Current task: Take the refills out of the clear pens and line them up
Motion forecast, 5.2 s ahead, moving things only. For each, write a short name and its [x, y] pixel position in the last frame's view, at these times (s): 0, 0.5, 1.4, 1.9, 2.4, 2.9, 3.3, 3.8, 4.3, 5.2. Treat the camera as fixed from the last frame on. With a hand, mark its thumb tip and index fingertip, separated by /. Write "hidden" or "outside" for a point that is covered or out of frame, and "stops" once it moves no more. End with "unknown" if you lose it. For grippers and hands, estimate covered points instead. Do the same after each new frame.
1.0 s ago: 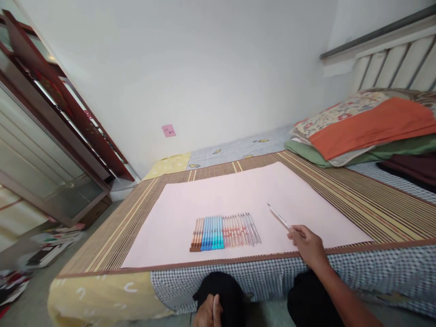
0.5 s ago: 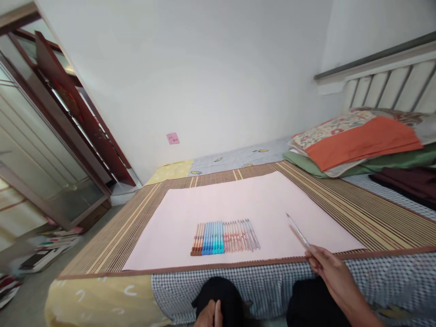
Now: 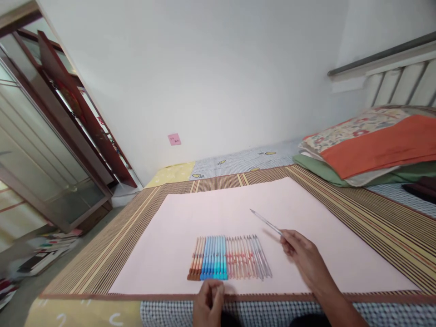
clear pen barrel: [268, 224] [241, 211] [249, 213] [249, 213] [249, 214] [249, 214] [250, 214] [249, 215] [250, 215] [244, 219]
right hand: [284, 232]/[282, 238] [249, 208]/[249, 212] [242, 211]/[241, 216] [241, 212]/[240, 216] [241, 212]/[242, 218] [241, 212]/[241, 217] [242, 213]/[242, 217] [242, 214]/[241, 217] [242, 215]/[241, 217] [235, 218]/[236, 221]

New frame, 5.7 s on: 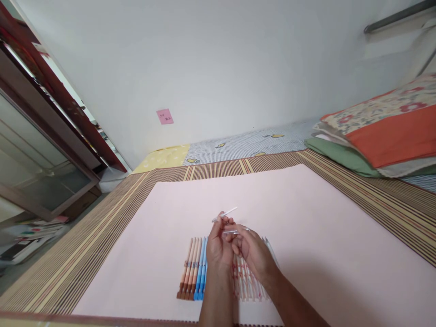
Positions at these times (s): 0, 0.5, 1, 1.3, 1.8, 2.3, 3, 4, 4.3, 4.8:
clear pen barrel: [236, 231] [237, 235] [246, 251] [246, 250] [248, 251] [254, 260] [228, 244] [225, 242] stops
clear pen tip section: [217, 219] [211, 218] [224, 219] [227, 219] [230, 220] [238, 224] [228, 198] [223, 197] [223, 197] [226, 196]
white pen refill: [228, 213] [222, 211] [237, 217] [241, 218] [257, 215] [247, 222] [231, 194] [227, 195] [228, 195] [230, 195]
left hand: [220, 217]/[222, 214] [215, 215]/[215, 213] [230, 218]/[232, 216] [233, 221]/[234, 219] [233, 221]/[233, 219] [243, 225]/[244, 230] [211, 220]/[213, 216] [207, 220]/[207, 218] stops
right hand: [237, 225]/[227, 231] [229, 232]/[234, 234] [248, 215]/[248, 210] [254, 217]/[253, 217] [262, 217]/[259, 221] [249, 225]/[244, 226] [235, 198]/[230, 198] [230, 197]/[227, 197] [231, 197]/[229, 198] [235, 197]/[232, 198]

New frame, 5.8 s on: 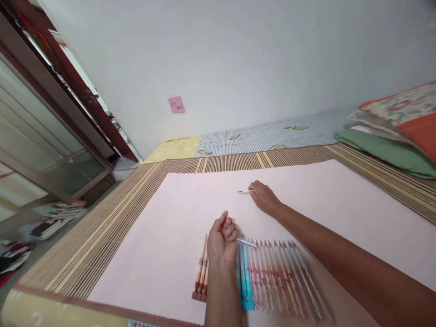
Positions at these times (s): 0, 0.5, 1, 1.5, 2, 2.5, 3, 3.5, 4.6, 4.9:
right hand: [252, 191]/[250, 192] [249, 194]/[247, 193] [260, 197]/[255, 193] [258, 198]/[255, 200] [250, 194]/[249, 194] [246, 193]/[245, 193] [259, 189]/[250, 184] [260, 191]/[253, 188] [244, 194]/[243, 193] [245, 193]/[243, 193]

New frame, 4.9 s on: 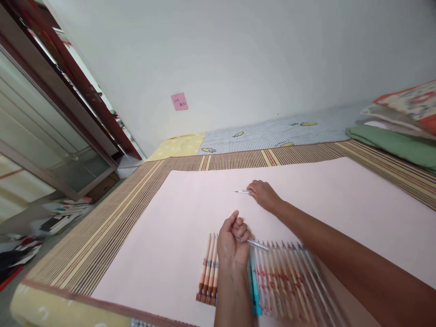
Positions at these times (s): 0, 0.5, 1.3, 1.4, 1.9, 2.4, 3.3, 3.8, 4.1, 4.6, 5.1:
clear pen barrel: [258, 244] [258, 245] [251, 234] [252, 236] [253, 199] [248, 195] stops
left hand: [235, 216]/[236, 214] [236, 216]/[237, 214] [222, 214]/[225, 210] [223, 213]/[226, 211] [216, 213]/[218, 205] [219, 212]/[222, 207] [222, 213]/[224, 208] [224, 214]/[226, 209] stops
right hand: [250, 192]/[248, 192] [250, 192]/[247, 190] [251, 231]/[249, 228] [251, 242]/[248, 235] [258, 200]/[256, 202] [253, 195]/[252, 196] [251, 192]/[249, 189] [260, 196]/[261, 194] [257, 193]/[259, 194] [252, 193]/[248, 188] [251, 194]/[249, 192]

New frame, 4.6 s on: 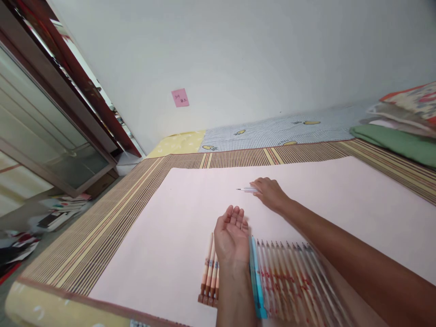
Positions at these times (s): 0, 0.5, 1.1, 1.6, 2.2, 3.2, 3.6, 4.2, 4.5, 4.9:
clear pen barrel: [328, 284] [328, 284] [328, 284] [328, 284] [328, 284] [354, 275] [345, 238] [293, 215] [297, 214] [301, 217]
left hand: [227, 212]/[230, 207] [229, 213]/[231, 208] [227, 212]/[227, 209] [220, 211]/[219, 210] [232, 271]/[243, 278] unknown
right hand: [255, 192]/[251, 186] [254, 192]/[252, 190] [270, 194]/[265, 187] [319, 234]/[312, 229] [357, 312]/[346, 288] [374, 293]/[369, 294] [384, 250]/[366, 250] [292, 211]/[285, 212] [290, 213]/[284, 216] [287, 214]/[284, 218]

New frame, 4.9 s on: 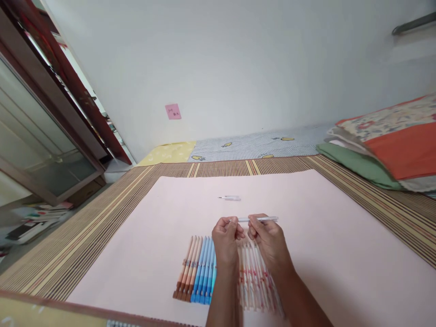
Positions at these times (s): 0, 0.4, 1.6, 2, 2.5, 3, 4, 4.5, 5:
clear pen barrel: [260, 219] [258, 218] [257, 220] [255, 220] [259, 220] [266, 218] [229, 234] stops
left hand: [235, 215]/[236, 224] [230, 213]/[235, 217] [230, 212]/[235, 220] [228, 212]/[233, 224] [229, 213]/[233, 226] [221, 214]/[224, 225] [225, 212]/[232, 225] [227, 212]/[229, 223] [228, 214]/[229, 222]
right hand: [248, 217]/[249, 221] [249, 217]/[249, 224] [247, 217]/[246, 221] [245, 218]/[244, 223] [247, 218]/[247, 222] [256, 214]/[254, 216] [227, 226]/[222, 240] [250, 216]/[250, 210] [253, 218]/[250, 219]

